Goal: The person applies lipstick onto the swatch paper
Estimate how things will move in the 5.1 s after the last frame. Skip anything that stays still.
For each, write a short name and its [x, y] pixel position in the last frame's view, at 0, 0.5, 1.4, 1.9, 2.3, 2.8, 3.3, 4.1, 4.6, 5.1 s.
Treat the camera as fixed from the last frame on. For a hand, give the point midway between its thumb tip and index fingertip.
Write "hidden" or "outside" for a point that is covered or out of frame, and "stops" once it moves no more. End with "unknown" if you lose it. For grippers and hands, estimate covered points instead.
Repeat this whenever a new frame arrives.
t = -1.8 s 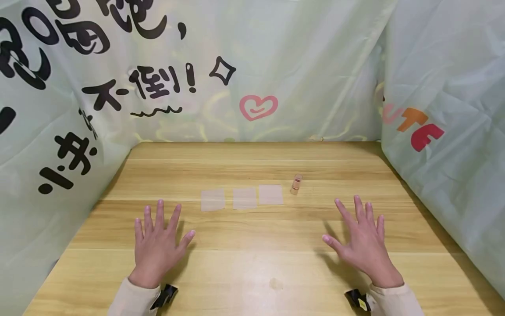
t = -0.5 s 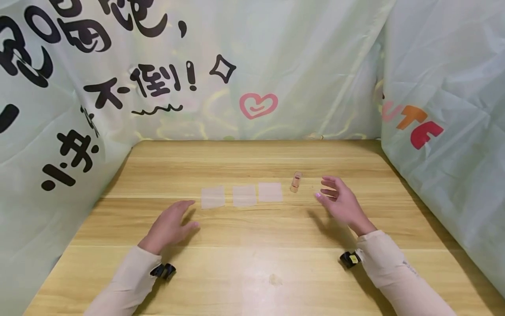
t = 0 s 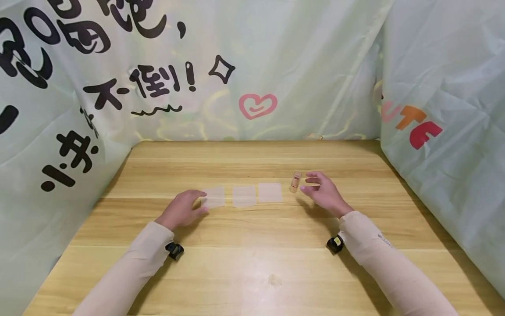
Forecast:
red lipstick tube: [294, 185] [295, 185] [295, 186] [296, 185] [294, 184] [293, 178] [291, 176] [277, 184] [270, 189] [264, 195]
clear lipstick cap: [297, 178] [297, 177] [296, 178] [297, 177] [295, 175] [293, 170] [287, 170] [271, 179] [263, 186] [256, 193]
left hand: [210, 202] [213, 205] [213, 205] [214, 206] [214, 206] [214, 207] [221, 202] [246, 193] [255, 192] [260, 195]
right hand: [308, 181] [299, 184] [299, 187] [298, 187] [297, 183] [294, 178] [290, 180] [279, 186] [275, 192] [270, 196]

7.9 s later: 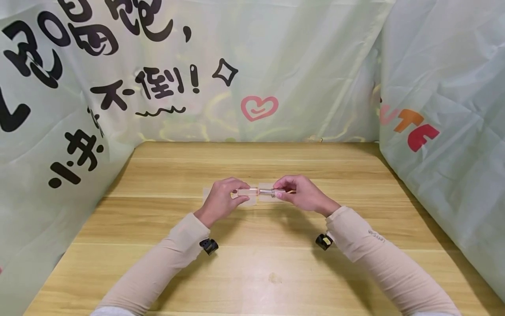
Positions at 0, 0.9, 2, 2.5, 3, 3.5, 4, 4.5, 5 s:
clear lipstick cap: [248, 192] [246, 192] [247, 202] [247, 207] [247, 209] [245, 211] [244, 214] [244, 214] hidden
left hand: [253, 194] [252, 195] [252, 208] [251, 212] [251, 216] [249, 216] [256, 204] [264, 185] [263, 182]

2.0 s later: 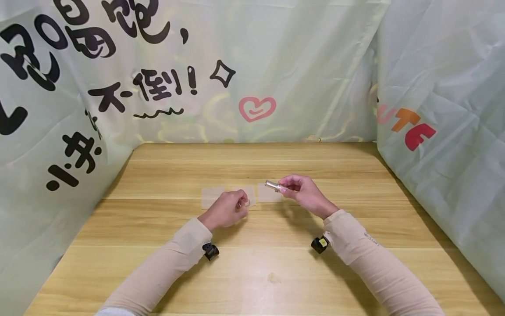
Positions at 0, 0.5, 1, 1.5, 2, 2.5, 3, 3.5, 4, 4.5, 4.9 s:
red lipstick tube: [276, 187] [276, 187] [277, 186] [277, 185] [275, 184] [268, 183] [266, 186] stops
clear lipstick cap: [245, 203] [245, 207] [245, 209] [244, 211] [243, 215] [243, 215] hidden hidden hidden hidden hidden
left hand: [250, 209] [249, 213] [249, 216] [248, 216] [255, 204] [262, 186] [261, 182] stops
right hand: [283, 188] [283, 188] [283, 189] [283, 188] [282, 188] [275, 187] [272, 188] [269, 188] stops

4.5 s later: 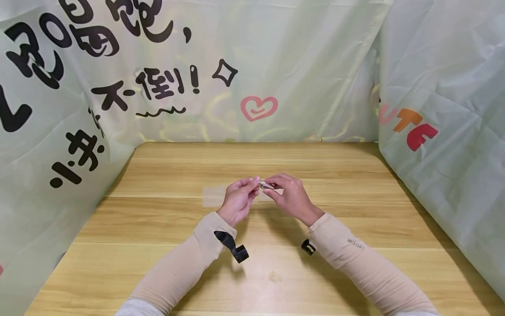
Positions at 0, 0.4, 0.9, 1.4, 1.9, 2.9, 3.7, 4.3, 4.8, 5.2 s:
red lipstick tube: [264, 185] [264, 186] [262, 185] [260, 185] [261, 184] [261, 184] [259, 183] [258, 179] [257, 175] [254, 174]
left hand: [260, 180] [260, 181] [259, 181] [260, 179] [262, 179] [263, 181] [260, 180] [257, 178] [235, 176] [224, 183]
right hand: [268, 187] [268, 187] [267, 186] [269, 185] [272, 184] [273, 184] [272, 182] [270, 180] [268, 175] [264, 173]

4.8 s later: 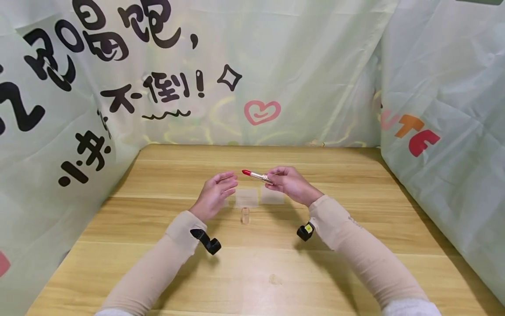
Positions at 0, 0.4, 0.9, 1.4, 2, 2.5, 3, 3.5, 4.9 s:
red lipstick tube: [260, 177] [257, 177] [253, 179] [248, 181] [242, 183] [237, 184] [233, 184] [233, 185] [231, 188]
left hand: [237, 178] [227, 185] [222, 203] [224, 203] [220, 200] stops
right hand: [270, 177] [266, 176] [261, 178] [255, 180] [247, 183] [243, 184] [238, 185] [237, 185] [236, 188]

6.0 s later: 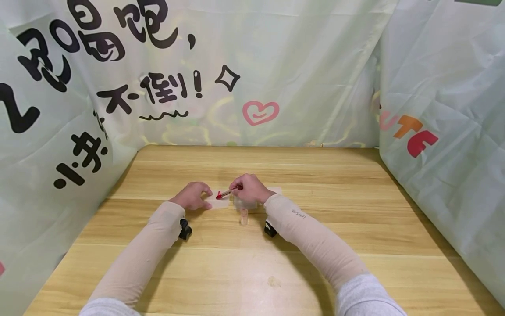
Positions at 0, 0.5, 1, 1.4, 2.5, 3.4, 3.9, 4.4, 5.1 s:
red lipstick tube: [228, 192] [227, 194] [227, 196] [227, 198] [231, 192] [247, 186] [256, 185] stops
right hand: [234, 192] [234, 195] [233, 196] [233, 198] [238, 192] [253, 185] [262, 185] stops

